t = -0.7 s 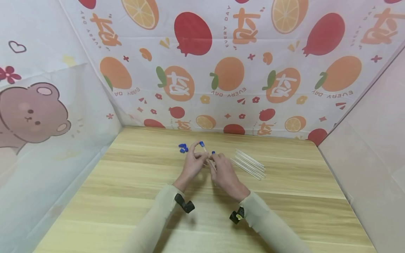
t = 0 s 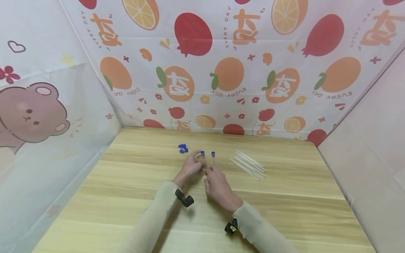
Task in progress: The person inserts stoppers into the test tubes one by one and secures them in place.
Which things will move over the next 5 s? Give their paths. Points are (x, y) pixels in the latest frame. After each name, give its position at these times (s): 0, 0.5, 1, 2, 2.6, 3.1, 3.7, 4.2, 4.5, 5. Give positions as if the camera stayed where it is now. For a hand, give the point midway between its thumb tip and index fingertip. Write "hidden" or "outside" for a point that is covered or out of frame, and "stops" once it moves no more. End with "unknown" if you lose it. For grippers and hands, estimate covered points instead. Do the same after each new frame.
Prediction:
clear test tube with blue stopper: (204, 167) (208, 167) (209, 166) (211, 165) (212, 171) stops
left hand: (191, 156) (195, 156) (197, 157) (197, 159) (199, 161) (199, 162) (198, 163) (197, 162) (192, 161) (180, 157)
right hand: (194, 177) (195, 178) (196, 178) (198, 178) (205, 176) (208, 173) (210, 170) (212, 169) (216, 167) (223, 166)

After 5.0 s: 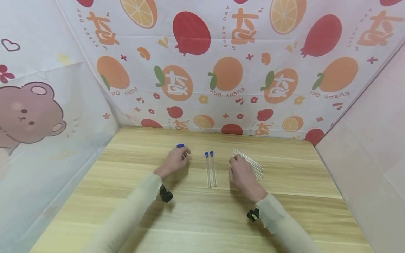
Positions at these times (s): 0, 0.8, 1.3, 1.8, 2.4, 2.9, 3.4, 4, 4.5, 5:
blue stopper: hidden (180, 150) (179, 151) (177, 152) (174, 157) (172, 159) (170, 160) (171, 159) (173, 157) (176, 155)
left hand: (178, 156) (169, 150) (169, 153) (167, 154) (164, 159) (161, 160) (159, 161) (160, 160) (162, 156) (164, 154)
right hand: (221, 166) (231, 166) (235, 165) (236, 163) (240, 167) (238, 171) (239, 175) (238, 177) (239, 174) (237, 169)

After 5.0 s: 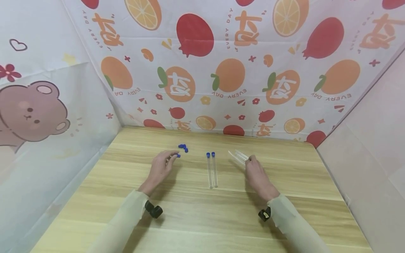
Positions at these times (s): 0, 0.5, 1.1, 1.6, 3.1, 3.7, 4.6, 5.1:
clear test tube: (240, 161) (237, 157) (232, 152) (228, 149) (216, 152) (216, 153) (210, 152) (211, 150)
blue stopper: (178, 155) (181, 152) (185, 149) (190, 147) (198, 146) (199, 149) (196, 145) (198, 143)
left hand: (166, 154) (170, 152) (173, 149) (178, 146) (187, 145) (187, 147) (183, 143) (187, 143)
right hand: (239, 170) (235, 166) (230, 160) (225, 156) (218, 156) (219, 156) (212, 158) (215, 157)

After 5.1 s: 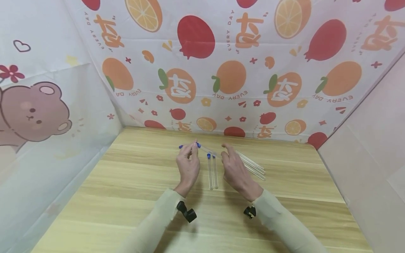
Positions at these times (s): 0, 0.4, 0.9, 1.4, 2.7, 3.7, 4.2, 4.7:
clear test tube: (211, 152) (212, 151) (209, 151) (205, 151) (200, 159) (201, 169) (203, 171) (205, 172)
blue stopper: (198, 145) (198, 144) (195, 142) (192, 141) (191, 144) (199, 155) (202, 157) (204, 157)
left hand: (187, 144) (190, 143) (188, 141) (184, 139) (181, 146) (189, 157) (191, 158) (192, 161)
right hand: (215, 159) (216, 158) (211, 158) (205, 158) (195, 176) (189, 187) stops

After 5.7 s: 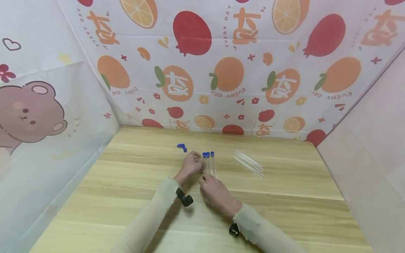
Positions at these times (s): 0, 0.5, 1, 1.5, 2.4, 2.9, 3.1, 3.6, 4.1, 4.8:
left hand: (191, 161) (190, 161) (191, 160) (188, 159) (169, 164) (161, 166) (158, 166) stops
right hand: (191, 187) (192, 181) (198, 177) (209, 164) (236, 160) (240, 166) (240, 167) (240, 170) (237, 172) (237, 173)

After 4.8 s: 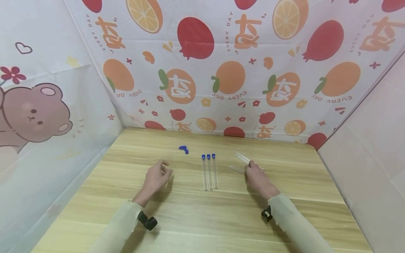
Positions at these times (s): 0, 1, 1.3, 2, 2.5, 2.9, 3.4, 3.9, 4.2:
clear test tube: (240, 171) (240, 167) (241, 166) (243, 158) (244, 157) (244, 154) (245, 149) (246, 143) (246, 141)
left hand: (158, 167) (159, 166) (161, 165) (163, 162) (166, 161) (168, 159) (170, 157) (173, 154) (175, 154)
right hand: (238, 175) (239, 173) (238, 171) (240, 167) (242, 163) (242, 159) (242, 154) (243, 150) (243, 147)

